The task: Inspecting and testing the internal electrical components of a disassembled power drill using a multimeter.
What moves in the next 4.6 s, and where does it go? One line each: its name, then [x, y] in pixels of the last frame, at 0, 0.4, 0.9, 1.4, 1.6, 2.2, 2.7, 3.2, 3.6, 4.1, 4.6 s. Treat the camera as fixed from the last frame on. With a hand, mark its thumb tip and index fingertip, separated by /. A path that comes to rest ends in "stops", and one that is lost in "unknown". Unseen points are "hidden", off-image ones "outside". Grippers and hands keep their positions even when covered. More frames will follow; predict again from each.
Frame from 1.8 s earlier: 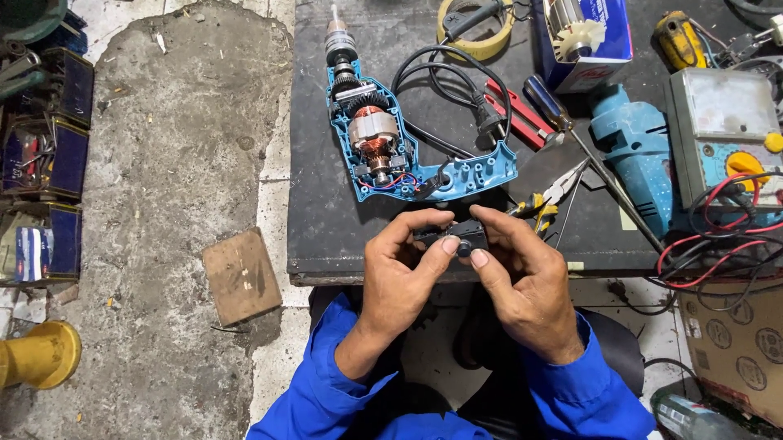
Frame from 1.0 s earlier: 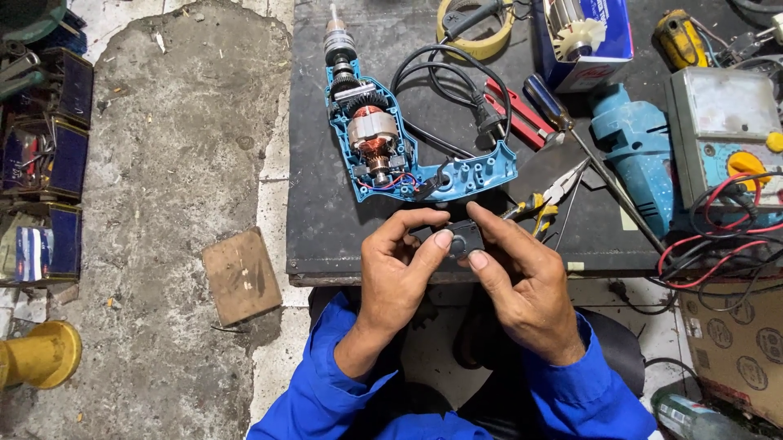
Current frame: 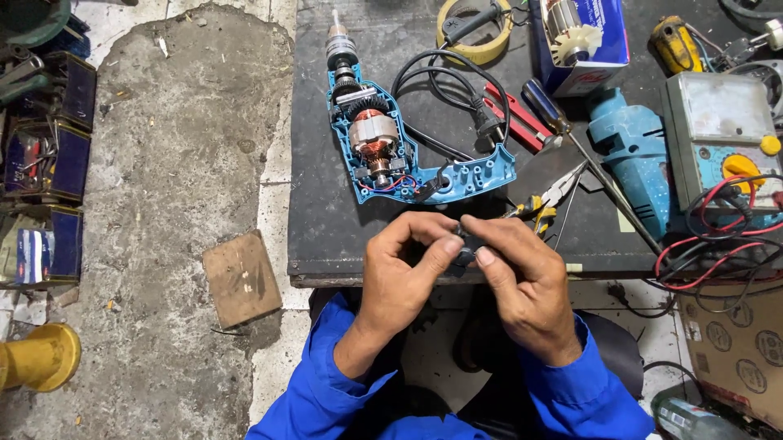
left hand: [458, 235]/[454, 228] [451, 235]/[459, 204] [449, 235]/[452, 214] [457, 238]/[461, 215] [454, 236]/[460, 215] [455, 242]/[460, 221] [456, 242]/[464, 225] [460, 245]/[465, 229] [456, 250]/[465, 224] [455, 249]/[469, 226] [458, 252]/[469, 230]
right hand: [483, 247]/[468, 215] [474, 247]/[473, 211] [470, 252]/[471, 216] [463, 255]/[464, 224] [466, 253]/[465, 226] [464, 251]/[464, 229] [469, 252]/[468, 237] [474, 252]/[469, 237] [475, 254]/[472, 233] [467, 249]/[471, 236] [473, 254]/[472, 239]

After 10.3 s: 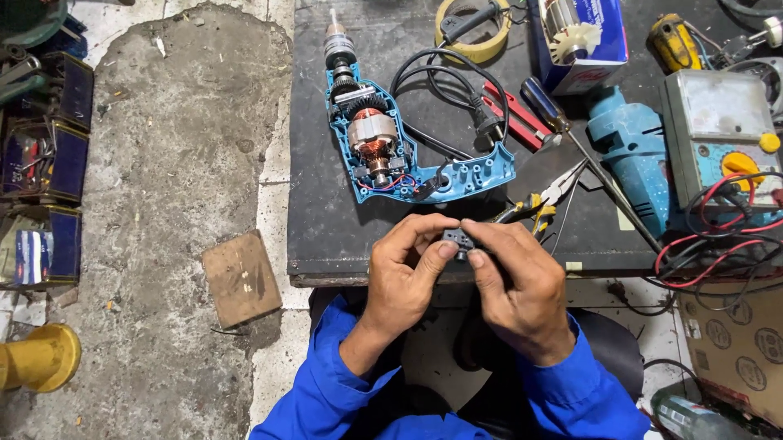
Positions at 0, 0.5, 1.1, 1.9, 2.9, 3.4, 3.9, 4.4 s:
black drill trigger switch: [458, 242] [473, 233] [480, 236] [485, 236] [482, 238] [473, 227] [496, 240] [506, 256]
left hand: [452, 238]/[455, 220] [453, 238]/[453, 218] [460, 245]/[453, 236] [461, 248]/[460, 235] [465, 252]/[459, 237] [451, 231]/[463, 204] [468, 236]/[475, 217] [497, 268]/[496, 222]
right hand: [476, 248]/[464, 220] [480, 248]/[496, 206] [462, 241]/[494, 202] [465, 242]/[494, 202] [468, 244]/[492, 200] [449, 265]/[499, 195] outside [673, 197]/[776, 155]

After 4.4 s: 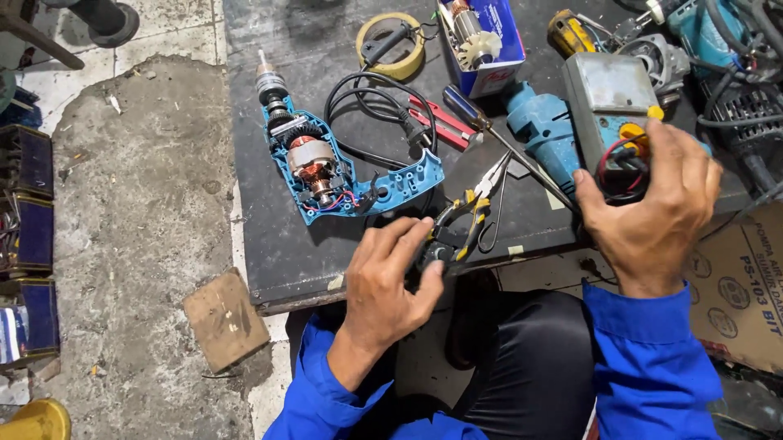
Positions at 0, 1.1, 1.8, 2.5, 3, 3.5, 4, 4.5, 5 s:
black drill trigger switch: [438, 251] [432, 227] [417, 231] stops
grey analog multimeter with yellow dial: [618, 116] [610, 124] [610, 124] [600, 114] [596, 112] stops
red test probe with lead: hidden hidden [652, 219] [530, 321] [472, 293] [483, 288] [481, 274] [448, 248] [441, 249]
black test probe with lead: hidden hidden hidden [521, 272] [460, 293] [462, 289] [386, 214] [396, 210] [389, 198]
left hand: [435, 263]/[427, 220] [451, 244]/[425, 206] [444, 254]/[407, 216] [511, 321]/[518, 269] [462, 312]/[480, 301] [457, 302]/[481, 288] [379, 227]/[399, 227] [399, 228]/[397, 214] [407, 212]/[404, 197]
right hand: [582, 172]/[650, 122] [634, 232]/[702, 202] [651, 220]/[665, 208] [616, 221]/[581, 194] [599, 234]/[557, 198] [451, 320]/[444, 298] [470, 276]/[462, 265] [446, 251]/[441, 238] [430, 250]/[427, 238]

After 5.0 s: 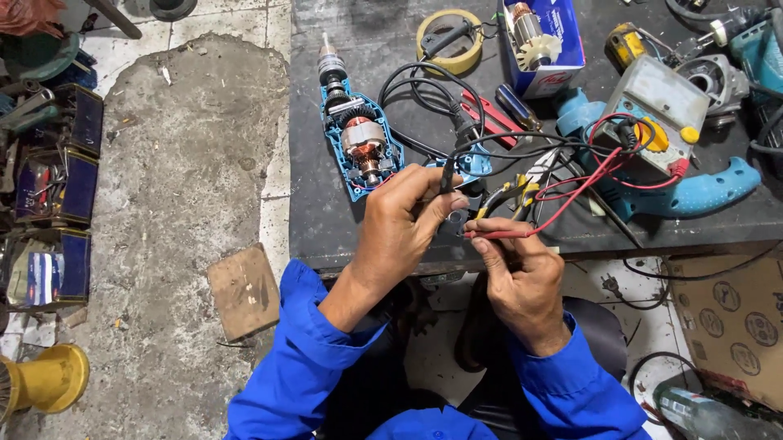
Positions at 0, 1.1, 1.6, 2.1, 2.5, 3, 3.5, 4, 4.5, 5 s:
red test probe with lead: [487, 235] [485, 236] [482, 237] [470, 239] [470, 249] [470, 251] [473, 250] [481, 234] [476, 224] [490, 230]
black test probe with lead: [447, 178] [438, 194] [437, 200] [440, 201] [440, 199] [439, 198] [440, 198] [460, 209] [463, 215] [473, 227]
left hand: [462, 194]/[461, 179] [455, 204]/[452, 192] [456, 207]/[453, 192] [457, 205]/[456, 191] [460, 204]/[457, 192] [460, 204]/[459, 192] [462, 203]/[458, 191] [458, 213]/[468, 190] [454, 217]/[466, 189] [457, 237]/[465, 186]
right hand: [475, 235]/[475, 223] [469, 235]/[467, 224] [466, 236]/[463, 227] [463, 233]/[456, 230] [465, 241]/[456, 233] [468, 245]/[457, 235] [467, 243]/[458, 233] [467, 232]/[470, 222] [470, 239]/[465, 204] [458, 224]/[455, 215]

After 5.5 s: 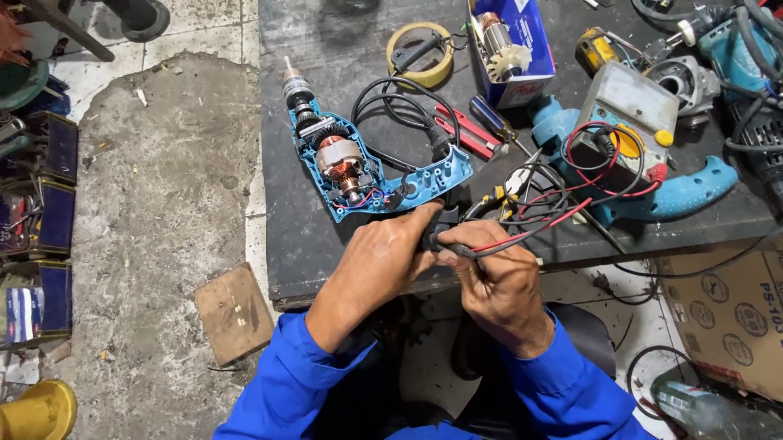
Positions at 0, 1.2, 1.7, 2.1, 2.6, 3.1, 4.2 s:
left hand: [430, 258]/[435, 204] [440, 258]/[436, 209] [431, 261]/[437, 206] [433, 264]/[435, 219] [444, 259]/[435, 214] [436, 265]/[435, 224] [440, 262]/[436, 218]

